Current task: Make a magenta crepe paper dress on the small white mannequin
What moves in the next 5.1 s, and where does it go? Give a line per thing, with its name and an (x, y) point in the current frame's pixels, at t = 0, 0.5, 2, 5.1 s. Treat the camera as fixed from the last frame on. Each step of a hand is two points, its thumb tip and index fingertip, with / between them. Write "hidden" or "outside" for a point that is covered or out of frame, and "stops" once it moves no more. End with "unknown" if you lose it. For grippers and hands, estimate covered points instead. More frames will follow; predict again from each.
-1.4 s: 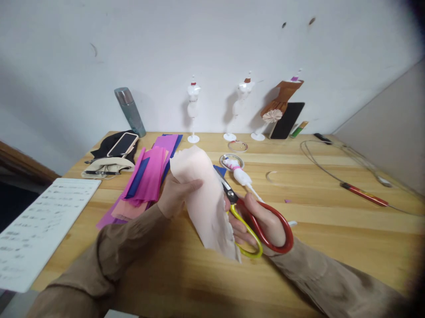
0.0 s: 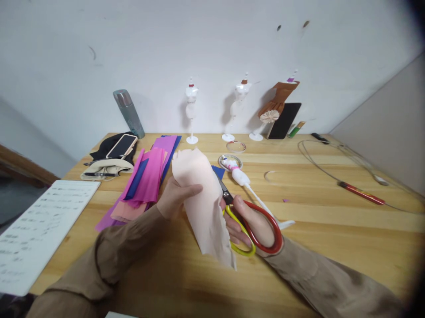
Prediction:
left hand: (204, 184)/(203, 176) (194, 171)/(198, 173) (198, 177)/(201, 173) unknown
right hand: (234, 194)/(222, 209) (228, 199)/(216, 212) (236, 200)/(223, 213) (230, 206)/(215, 216)

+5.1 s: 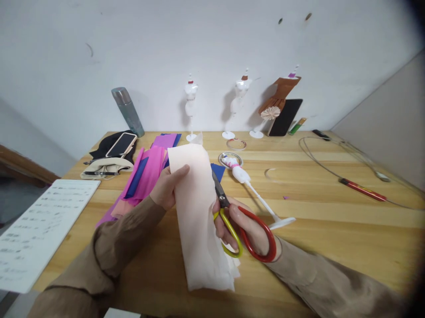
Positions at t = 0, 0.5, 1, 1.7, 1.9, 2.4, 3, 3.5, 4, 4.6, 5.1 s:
red and yellow handled scissors: (236, 219) (239, 220) (240, 220) (243, 220) (247, 220) (244, 223) (248, 221) (251, 221) (246, 222) (247, 222) (247, 219)
pale pink crepe paper sheet: hidden (200, 217) (202, 217) (201, 217) (200, 215) (198, 211) (201, 215) (198, 208) (198, 208) (200, 211) (207, 218)
right hand: (229, 204)/(215, 213) (235, 203)/(216, 212) (236, 205)/(217, 212) (237, 202)/(219, 213) (242, 200)/(223, 212) (235, 206)/(221, 219) (241, 203)/(222, 214) (243, 203)/(227, 215) (236, 205)/(223, 219) (237, 206)/(223, 219) (241, 200)/(224, 212)

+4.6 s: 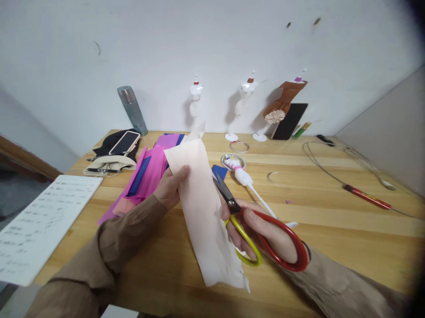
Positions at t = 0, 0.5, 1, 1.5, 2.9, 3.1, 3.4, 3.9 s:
pale pink crepe paper sheet: (203, 212) (210, 219) (212, 221) (214, 222) hidden (210, 224) stops
left hand: (192, 165)/(196, 165) (202, 172)/(206, 174) (204, 177)/(205, 175) (205, 174)/(209, 175) unknown
right hand: (242, 208)/(227, 221) (246, 202)/(228, 214) (248, 199)/(228, 209) (251, 199)/(229, 211) (252, 197)/(232, 210) (253, 194)/(234, 211) (250, 198)/(228, 211) (252, 197)/(230, 210)

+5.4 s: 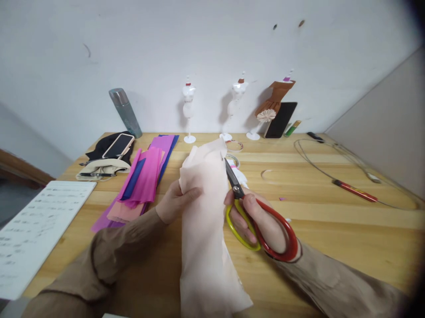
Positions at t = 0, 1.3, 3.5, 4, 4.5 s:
red and yellow handled scissors: (250, 215) (252, 210) (207, 228) (219, 231) (219, 231)
pale pink crepe paper sheet: (204, 225) (204, 225) (109, 121) (196, 156) (216, 168)
pale pink crepe paper strip: hidden hidden (148, 168) (120, 171) (120, 171)
left hand: (204, 189)/(203, 186) (202, 187)/(202, 183) (99, 134)/(96, 145) (191, 135)/(187, 135) (216, 154)/(210, 158)
right hand: (244, 193)/(228, 204) (242, 189)/(232, 201) (215, 232)/(202, 213) unknown

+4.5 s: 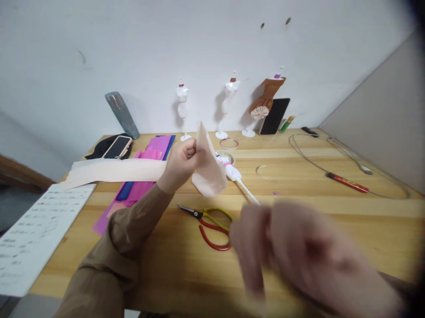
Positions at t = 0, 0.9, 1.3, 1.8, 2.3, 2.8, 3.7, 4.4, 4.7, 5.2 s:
pale pink crepe paper sheet: (208, 165) (224, 162) (240, 153) (227, 165) (225, 162) (208, 185) (202, 180) (215, 166) (216, 151) (222, 178)
left hand: (207, 152)/(202, 156) (207, 157)/(207, 158) (229, 180)/(228, 177) (225, 175)/(223, 170) (200, 146)/(194, 148) (205, 155)/(210, 157) (187, 146)/(190, 144) (191, 151)/(192, 146) (183, 154)/(177, 147) (182, 153)/(188, 155)

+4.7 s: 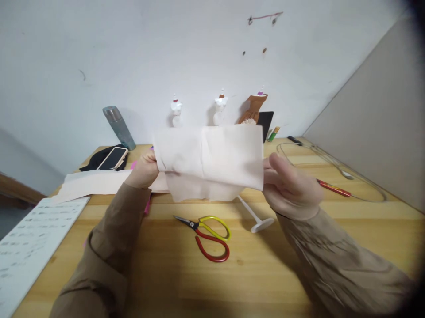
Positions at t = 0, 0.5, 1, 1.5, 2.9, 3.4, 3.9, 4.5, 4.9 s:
pale pink crepe paper sheet: (209, 162) (215, 187) (204, 190) (202, 183) (209, 205) (190, 218) (205, 221) (223, 202) (207, 185)
left hand: (178, 165)/(173, 159) (178, 164)/(183, 165) (181, 166)/(182, 156) (182, 163)/(179, 159) (202, 172)/(195, 180) (196, 188)/(189, 192) (204, 180)/(198, 187) (196, 182)/(199, 177) (191, 169)/(193, 167)

